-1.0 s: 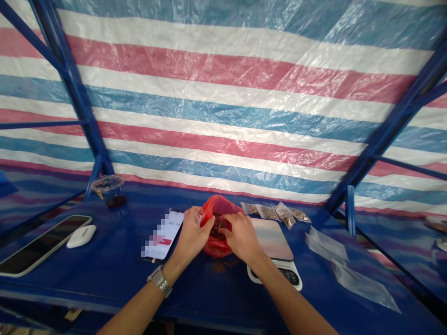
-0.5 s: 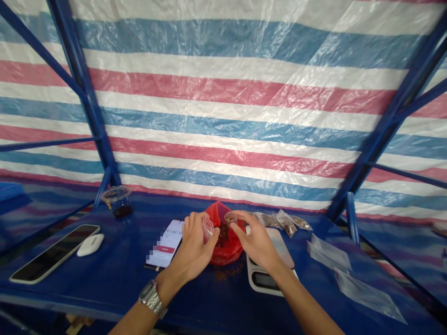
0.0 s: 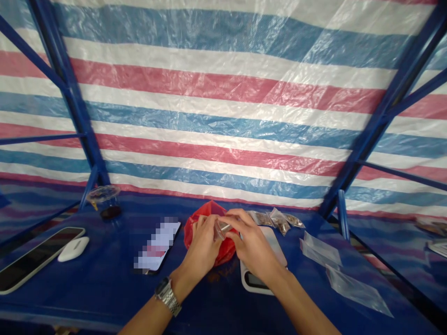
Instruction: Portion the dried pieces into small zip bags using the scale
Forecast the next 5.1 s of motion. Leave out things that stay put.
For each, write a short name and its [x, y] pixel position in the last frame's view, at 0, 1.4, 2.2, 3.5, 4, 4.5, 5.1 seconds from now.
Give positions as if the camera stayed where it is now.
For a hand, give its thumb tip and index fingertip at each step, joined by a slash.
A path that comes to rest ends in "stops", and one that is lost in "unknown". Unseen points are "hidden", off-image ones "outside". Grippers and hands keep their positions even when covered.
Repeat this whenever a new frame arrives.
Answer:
small clear zip bag: [217, 231] [195, 227] [192, 227] [202, 231] [203, 232] [211, 222] [221, 219]
small clear scoop cup: [225, 226] [229, 219] [234, 218] [229, 221] [223, 226] [224, 222] [230, 207]
red plastic bag of dried pieces: [210, 233] [213, 236] [215, 232] [222, 229] stops
left hand: [219, 232]/[224, 223] [191, 227]/[194, 225] [197, 224]/[194, 226] [205, 230]/[201, 228] [208, 228]/[206, 226] [213, 218]/[212, 210] [221, 221]/[224, 212]
right hand: [232, 230]/[215, 218] [237, 223]/[229, 216] [238, 218]/[233, 209] [237, 224]/[228, 223] [230, 230]/[221, 231] [232, 223]/[222, 223] [234, 210]/[223, 206]

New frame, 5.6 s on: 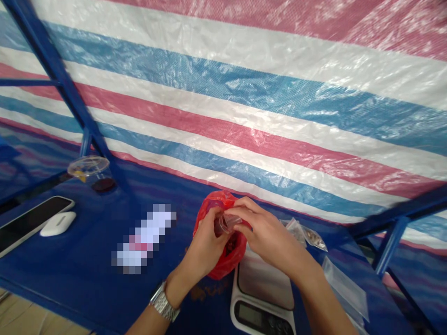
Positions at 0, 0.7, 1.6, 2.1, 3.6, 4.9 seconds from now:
small clear zip bag: [220, 226] [197, 208] [200, 228] [202, 223] [207, 221] [197, 233]
small clear scoop cup: [231, 221] [227, 222] [224, 228] [223, 230] [233, 224] [224, 227]
left hand: [230, 227]/[229, 213] [207, 204]/[205, 200] [210, 225]/[208, 226] [214, 222]/[213, 217] [215, 223]/[214, 215] [198, 231]/[199, 227]
right hand: [239, 222]/[221, 218] [236, 226]/[223, 225] [231, 232]/[220, 226] [231, 231]/[222, 228] [241, 224]/[230, 222] [233, 227]/[218, 223]

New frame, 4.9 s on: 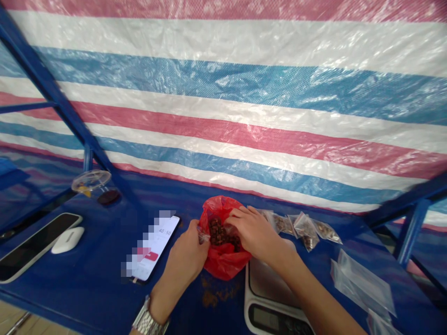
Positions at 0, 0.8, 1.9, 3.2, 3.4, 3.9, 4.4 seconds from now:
small clear zip bag: [203, 237] [204, 233] [213, 229] [274, 258] [273, 266] stops
small clear scoop cup: [230, 229] [227, 235] [223, 222] [232, 236] [229, 235] [234, 230] [234, 230]
left hand: [204, 235]/[205, 231] [215, 233]/[217, 234] [219, 229]/[215, 222] [232, 249]/[238, 232] [218, 246]/[229, 233] [205, 236]/[213, 226] [210, 244]/[215, 255]
right hand: [240, 228]/[223, 225] [233, 236]/[221, 233] [228, 225]/[216, 220] [278, 243]/[278, 242] [280, 244]/[277, 246] [290, 230]/[288, 234] [284, 241]/[275, 238]

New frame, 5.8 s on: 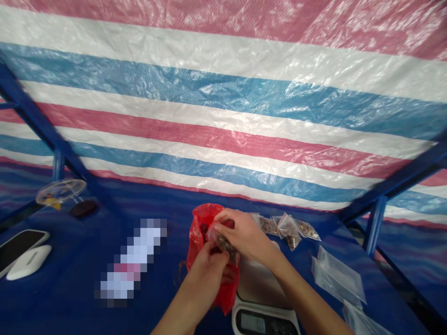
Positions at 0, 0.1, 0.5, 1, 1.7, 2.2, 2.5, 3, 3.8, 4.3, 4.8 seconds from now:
small clear zip bag: [226, 247] [228, 248] [227, 247] [224, 245] [240, 242] [265, 263] [265, 263] [265, 263] [265, 263] [265, 266] [236, 266]
left hand: [232, 251]/[230, 244] [235, 256]/[235, 249] [225, 250]/[234, 250] [222, 247]/[229, 240] [231, 247]/[227, 228] [206, 261]/[221, 263] [219, 277]/[219, 273] [216, 259]/[216, 237] [198, 273]/[205, 241] [239, 284]/[251, 271] [239, 275]/[229, 239]
right hand: [217, 225]/[214, 226] [216, 230]/[213, 233] [219, 227]/[213, 233] [221, 231]/[213, 233] [250, 223]/[244, 224] [287, 240]/[281, 233] [326, 250]/[316, 242] [325, 272]/[310, 262] [352, 308]/[329, 292] [284, 248]/[275, 237] [245, 275]/[237, 266]

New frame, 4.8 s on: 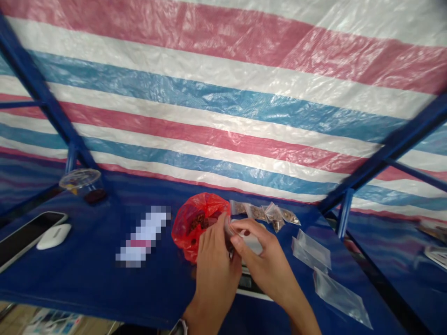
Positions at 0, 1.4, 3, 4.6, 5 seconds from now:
small clear zip bag: [229, 234] [210, 228] hidden [204, 212] [204, 210]
small clear scoop cup: hidden [220, 227] [203, 226] [211, 223] [217, 214]
left hand: [231, 241]/[224, 215] [210, 233]/[211, 219] unknown
right hand: [235, 232]/[229, 228] [217, 230]/[212, 223] [204, 229]/[197, 224] [202, 223]/[204, 216] [217, 215]/[220, 206]

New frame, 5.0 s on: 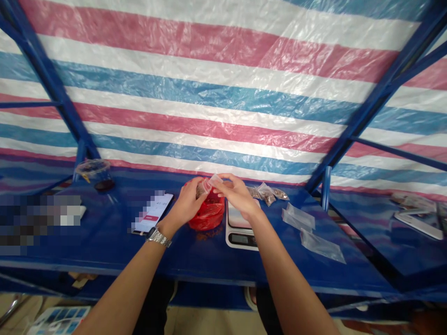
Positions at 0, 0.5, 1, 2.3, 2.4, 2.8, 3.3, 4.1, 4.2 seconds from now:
small clear zip bag: [204, 188] [248, 205] [242, 209] [242, 209] [248, 208] [250, 194] [188, 186] [192, 193] [194, 193]
small clear scoop cup: [215, 181] [275, 168] [282, 167] [281, 169] [280, 175] [265, 181] [208, 198] [211, 201] hidden
left hand: [207, 192]/[206, 181] [264, 214]/[253, 197] [249, 220]/[253, 213] [266, 235]/[263, 231] [259, 218]/[253, 211] [251, 197]/[245, 193] [189, 182]/[187, 191] [192, 184]/[196, 190] [193, 184]/[197, 190]
right hand: [215, 180]/[217, 177] [273, 165]/[276, 164] [280, 166]/[282, 164] [278, 170]/[283, 166] [278, 174]/[282, 172] [262, 180]/[267, 175] [213, 200]/[208, 196] [214, 204]/[208, 200] [213, 204]/[207, 199]

